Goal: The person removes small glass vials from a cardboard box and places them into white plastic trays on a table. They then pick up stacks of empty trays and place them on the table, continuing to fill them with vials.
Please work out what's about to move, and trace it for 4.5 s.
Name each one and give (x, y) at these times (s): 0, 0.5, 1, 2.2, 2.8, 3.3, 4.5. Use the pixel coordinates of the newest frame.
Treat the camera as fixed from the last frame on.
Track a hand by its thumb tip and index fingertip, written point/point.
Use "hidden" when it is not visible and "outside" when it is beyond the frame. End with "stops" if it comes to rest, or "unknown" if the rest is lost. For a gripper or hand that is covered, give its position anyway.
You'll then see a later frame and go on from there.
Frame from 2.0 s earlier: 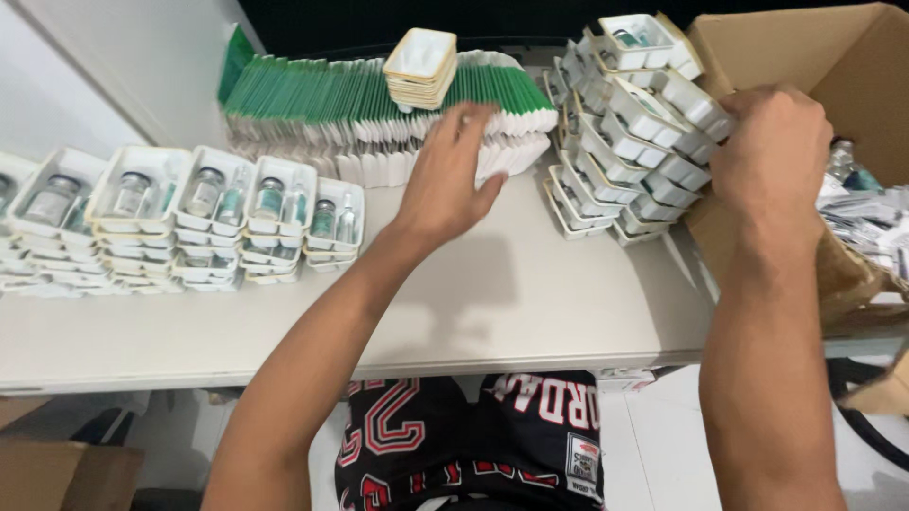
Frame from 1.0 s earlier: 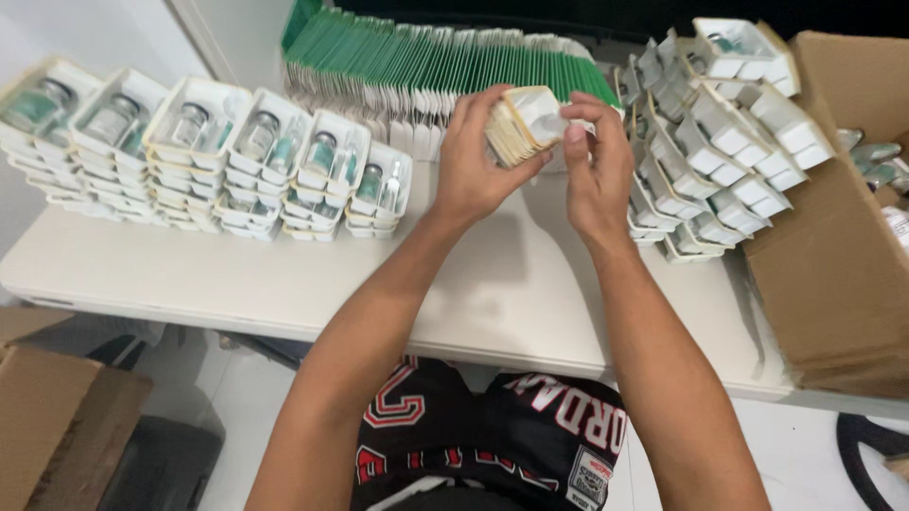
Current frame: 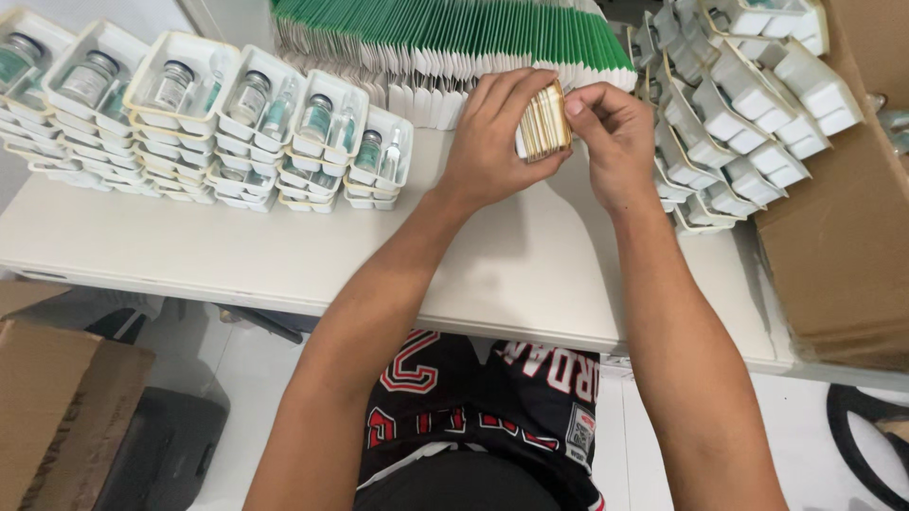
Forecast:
stack of empty white plastic trays: (544, 122) (545, 124) (542, 128) (520, 108) (518, 128) (516, 130) (524, 114)
left hand: (562, 154)/(549, 77) (563, 156)/(549, 78) (559, 160)/(560, 82) (534, 101)/(503, 52) (539, 118)/(528, 77) (544, 117)/(520, 73) (549, 142)/(533, 69)
right hand: (571, 107)/(567, 109) (572, 106)/(568, 114) (573, 104)/(567, 108) (562, 110)/(558, 113) (549, 119)/(544, 114) (544, 118)/(549, 118) (561, 115)/(556, 123)

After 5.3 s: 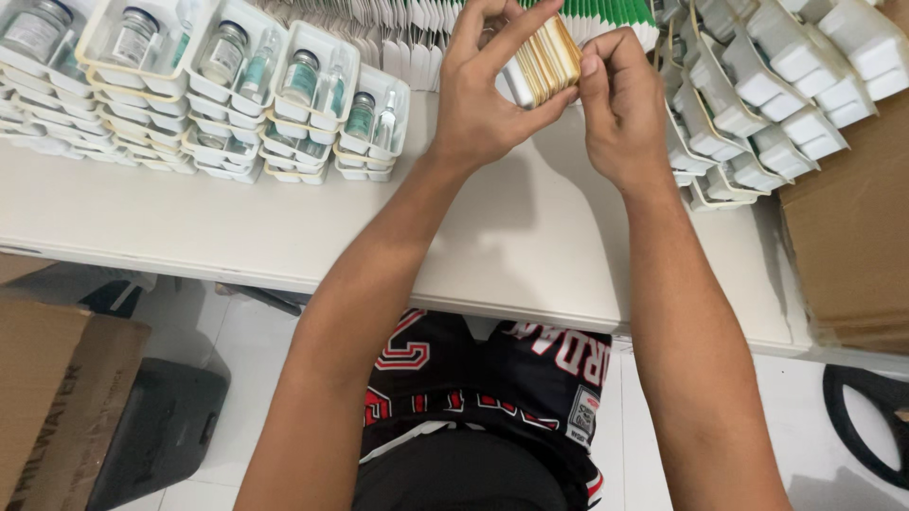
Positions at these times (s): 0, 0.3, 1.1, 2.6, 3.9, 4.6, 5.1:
stack of empty white plastic trays: (541, 64) (546, 61) (547, 72) (521, 80) (529, 91) (537, 76) (547, 81)
single white plastic tray: hidden hidden hidden (629, 39) (562, 148) stops
left hand: (571, 92)/outside (571, 91)/outside (577, 107)/(565, 25) (548, 93)/(540, 30) (553, 78)/(542, 27) (563, 95)/(547, 28) (571, 115)/(563, 32)
right hand: (590, 51)/(588, 65) (594, 47)/(592, 68) (586, 67)/(577, 67) (678, 40)/(668, 40) (577, 67)/(575, 80) (577, 73)/(573, 86) (596, 69)/(586, 81)

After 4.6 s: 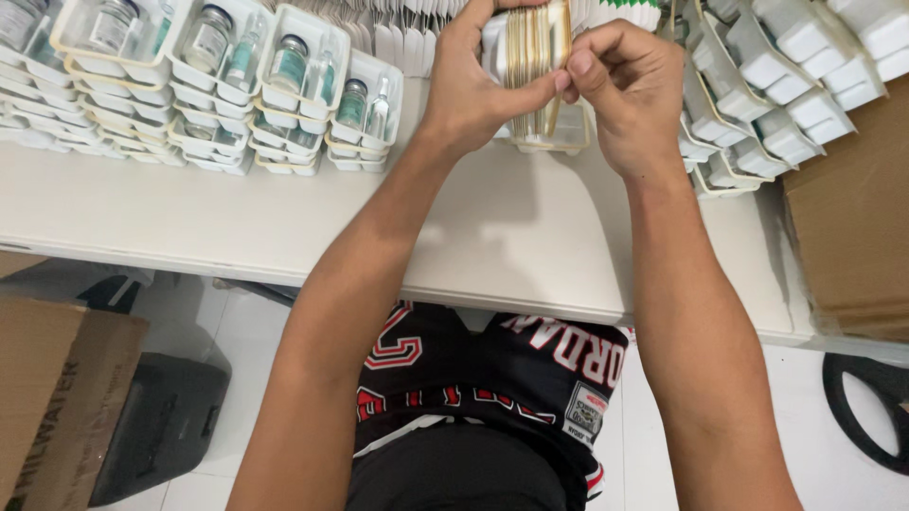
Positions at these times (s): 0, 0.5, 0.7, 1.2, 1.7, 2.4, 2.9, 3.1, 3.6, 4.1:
stack of empty white plastic trays: (531, 60) (542, 64) (544, 65) (547, 69) (548, 72) (546, 69) (548, 64) (545, 70) (545, 66) (542, 62)
left hand: (558, 79)/(541, 8) (567, 100)/(557, 12) (573, 104)/(566, 7) (578, 115)/(570, 13) (581, 120)/(576, 17) (571, 98)/(568, 15) (576, 94)/(572, 10) (574, 117)/(584, 59) (561, 118)/(576, 55) (558, 118)/(578, 48)
right hand: (572, 56)/(569, 70) (592, 52)/(582, 64) (593, 50)/(584, 65) (598, 42)/(584, 65) (590, 37)/(575, 62) (590, 35)/(580, 62) (596, 34)/(589, 62) (582, 47)/(577, 65) (586, 44)/(585, 62) (589, 43)/(589, 59)

